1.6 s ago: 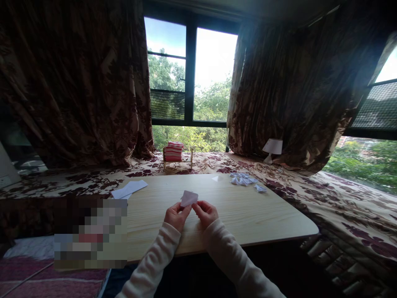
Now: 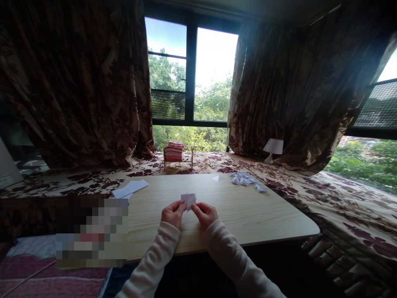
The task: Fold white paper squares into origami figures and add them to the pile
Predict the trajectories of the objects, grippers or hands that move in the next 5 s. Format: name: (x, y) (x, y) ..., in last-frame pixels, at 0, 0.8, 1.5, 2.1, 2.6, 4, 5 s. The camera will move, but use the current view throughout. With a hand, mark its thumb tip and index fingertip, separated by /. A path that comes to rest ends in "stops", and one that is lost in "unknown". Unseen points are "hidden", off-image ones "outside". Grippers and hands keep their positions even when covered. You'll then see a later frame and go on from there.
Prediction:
white paper origami figure: (189, 201) (192, 206) (190, 210) (189, 211) (188, 212) (190, 209) (190, 206)
left hand: (188, 202)/(189, 201) (191, 204)/(191, 202) (190, 204)/(192, 204) (187, 204)/(191, 204) (186, 203)/(189, 209) (192, 206)/(193, 208) (188, 204)/(187, 196)
right hand: (193, 205)/(192, 210) (201, 202)/(200, 199) (195, 205)/(191, 202) (195, 207)/(189, 205) (194, 206)/(188, 207) (194, 208)/(194, 211) (198, 206)/(196, 208)

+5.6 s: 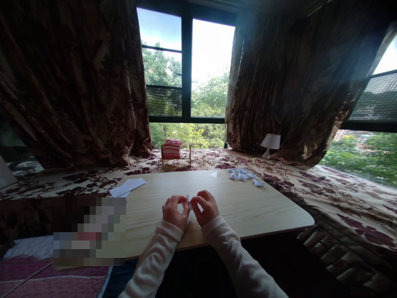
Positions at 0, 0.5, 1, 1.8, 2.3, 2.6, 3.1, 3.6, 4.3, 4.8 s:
white paper origami figure: (189, 204) (189, 203) (188, 203) (187, 197) (190, 197) (186, 196) (188, 198) (190, 199) (192, 199) (188, 196)
left hand: (187, 204)/(186, 202) (187, 204)/(189, 201) (187, 204)/(188, 205) (182, 199)/(181, 200) (186, 200)/(180, 195) (182, 198)/(178, 195) (184, 200)/(182, 198) (187, 202)/(184, 199) (191, 204)/(188, 201) (184, 200)/(181, 198)
right hand: (194, 202)/(192, 203) (194, 201)/(192, 201) (192, 202)/(192, 205) (200, 196)/(199, 190) (203, 198)/(200, 194) (195, 206)/(188, 198) (189, 204)/(186, 205) (194, 202)/(192, 203) (195, 201)/(194, 204) (193, 201)/(197, 201)

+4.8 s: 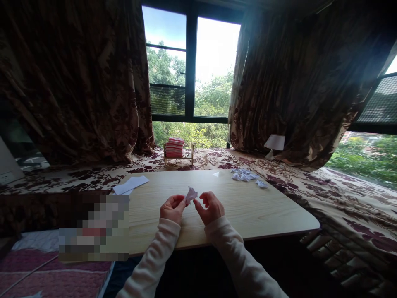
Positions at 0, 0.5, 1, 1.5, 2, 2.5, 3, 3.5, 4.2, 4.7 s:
left hand: (187, 199)/(184, 198) (197, 203)/(192, 198) (198, 204)/(194, 200) (195, 202)/(191, 199) (196, 202)/(194, 203) (199, 207)/(193, 204) (194, 202)/(190, 202) (194, 202)/(192, 202) (196, 206)/(193, 205) (196, 207)/(194, 206)
right hand: (196, 201)/(200, 200) (196, 198)/(196, 201) (197, 198)/(196, 203) (201, 196)/(201, 202) (202, 194)/(201, 201) (199, 195)/(199, 202) (197, 199)/(195, 202) (196, 199)/(196, 202) (196, 202)/(196, 207) (200, 197)/(199, 202)

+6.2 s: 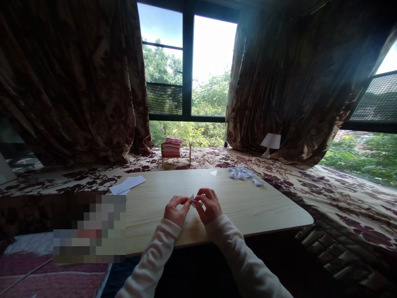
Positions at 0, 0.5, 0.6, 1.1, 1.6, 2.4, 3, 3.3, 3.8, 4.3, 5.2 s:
white paper origami figure: (194, 200) (194, 204) (194, 203) (196, 202) (197, 202) (198, 202) (197, 204) (196, 206) (195, 209) (193, 206) (192, 204)
right hand: (196, 201)/(194, 202) (199, 197)/(199, 193) (199, 197)/(198, 194) (199, 200)/(196, 196) (197, 202)/(195, 196) (199, 197)/(198, 200) (197, 198)/(197, 201) (196, 200)/(196, 203) stops

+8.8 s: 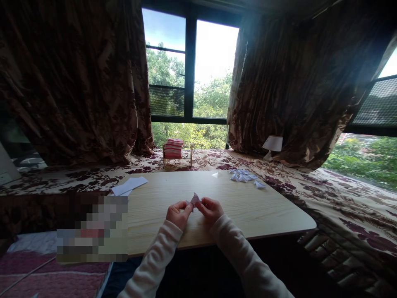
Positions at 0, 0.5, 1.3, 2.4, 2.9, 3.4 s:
white paper origami figure: (195, 201) (194, 201) (219, 211) (249, 184) stops
left hand: (194, 204)/(194, 210) (194, 204)/(194, 210) (221, 203)/(221, 207) unknown
right hand: (195, 203)/(198, 210) (197, 201)/(200, 210) (231, 217)/(227, 212) (254, 181)/(254, 183) (257, 181)/(254, 179) (206, 201)/(202, 202)

